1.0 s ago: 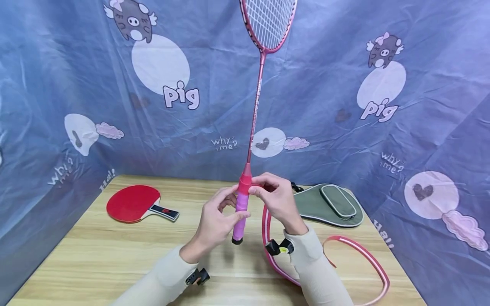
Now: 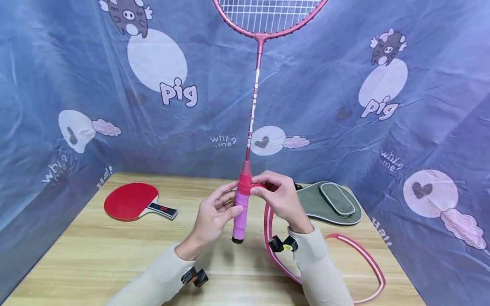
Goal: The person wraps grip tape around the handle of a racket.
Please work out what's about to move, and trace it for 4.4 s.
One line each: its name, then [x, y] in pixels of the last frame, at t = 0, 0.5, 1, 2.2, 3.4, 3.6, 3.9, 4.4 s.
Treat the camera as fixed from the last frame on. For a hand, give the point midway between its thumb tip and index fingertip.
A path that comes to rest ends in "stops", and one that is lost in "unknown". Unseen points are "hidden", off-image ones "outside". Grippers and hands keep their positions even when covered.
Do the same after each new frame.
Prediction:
pink badminton racket: [253, 102] [260, 105] [252, 102] [245, 102] [267, 101] [271, 100] [260, 97] [264, 95]
left hand: [245, 197] [251, 201] [250, 201] [256, 204] [251, 205] [252, 204] [258, 206] [252, 206]

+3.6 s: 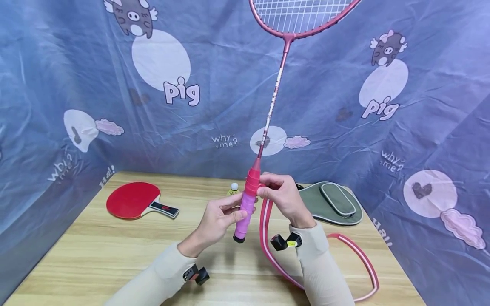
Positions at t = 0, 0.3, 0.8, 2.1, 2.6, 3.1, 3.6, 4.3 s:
pink badminton racket: [273, 100] [262, 97] [266, 95] [269, 98] [271, 98] [260, 92] [266, 95] [263, 91]
red grip tape strip: [264, 231] [267, 230] [268, 231] [268, 230] [277, 233] [270, 224] [266, 224] [270, 226]
left hand: [254, 204] [260, 206] [254, 206] [263, 215] [259, 213] [254, 206] stops

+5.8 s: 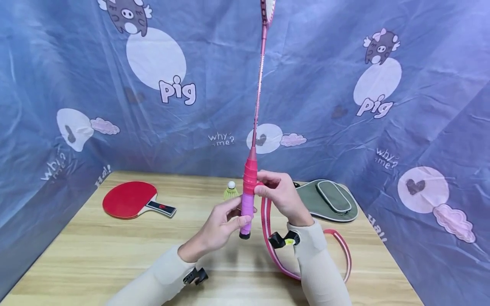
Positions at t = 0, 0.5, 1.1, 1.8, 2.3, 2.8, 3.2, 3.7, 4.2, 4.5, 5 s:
pink badminton racket: [259, 88] [250, 88] [270, 92] [263, 90] [254, 90] [271, 93] [256, 91] [274, 90] [249, 87] [252, 84] [262, 88]
right hand: [254, 184] [249, 181] [251, 184] [251, 180] [250, 185] [255, 193] [252, 190] [252, 188] [248, 187] [249, 187] [253, 194]

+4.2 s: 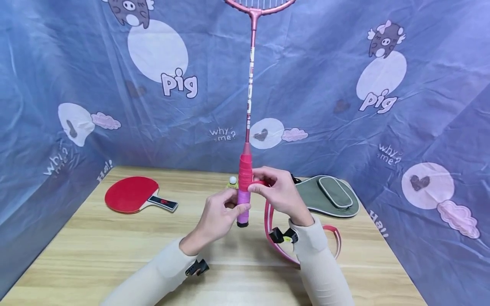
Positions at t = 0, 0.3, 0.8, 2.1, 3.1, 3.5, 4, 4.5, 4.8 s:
pink badminton racket: [251, 82] [255, 79] [265, 83] [260, 78] [263, 79] [261, 77] [255, 76] [261, 75] [256, 76]

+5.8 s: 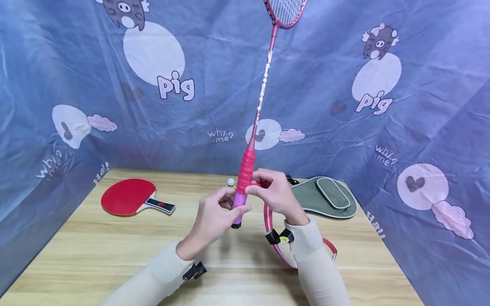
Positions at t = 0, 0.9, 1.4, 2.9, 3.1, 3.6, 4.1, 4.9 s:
pink badminton racket: [264, 83] [253, 76] [249, 74] [273, 75] [270, 73] [257, 72] [241, 72] [253, 72]
red grip tape strip: [269, 222] [261, 216] [261, 216] [265, 226] [264, 221] [261, 220] [257, 225] [260, 225]
left hand: [250, 203] [243, 197] [243, 197] [251, 203] [243, 194] stops

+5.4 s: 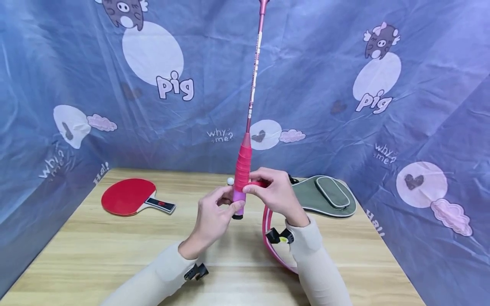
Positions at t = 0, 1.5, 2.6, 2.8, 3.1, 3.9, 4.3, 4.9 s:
pink badminton racket: [256, 68] [258, 64] [268, 74] [270, 72] [272, 71] [246, 68] [259, 67] [265, 69]
red grip tape strip: [267, 223] [261, 223] [269, 233] [267, 232] [263, 227] [266, 231] [264, 232] [260, 233]
left hand: [246, 197] [249, 200] [258, 209] [253, 204] [247, 200] [251, 202] [250, 202] [252, 209]

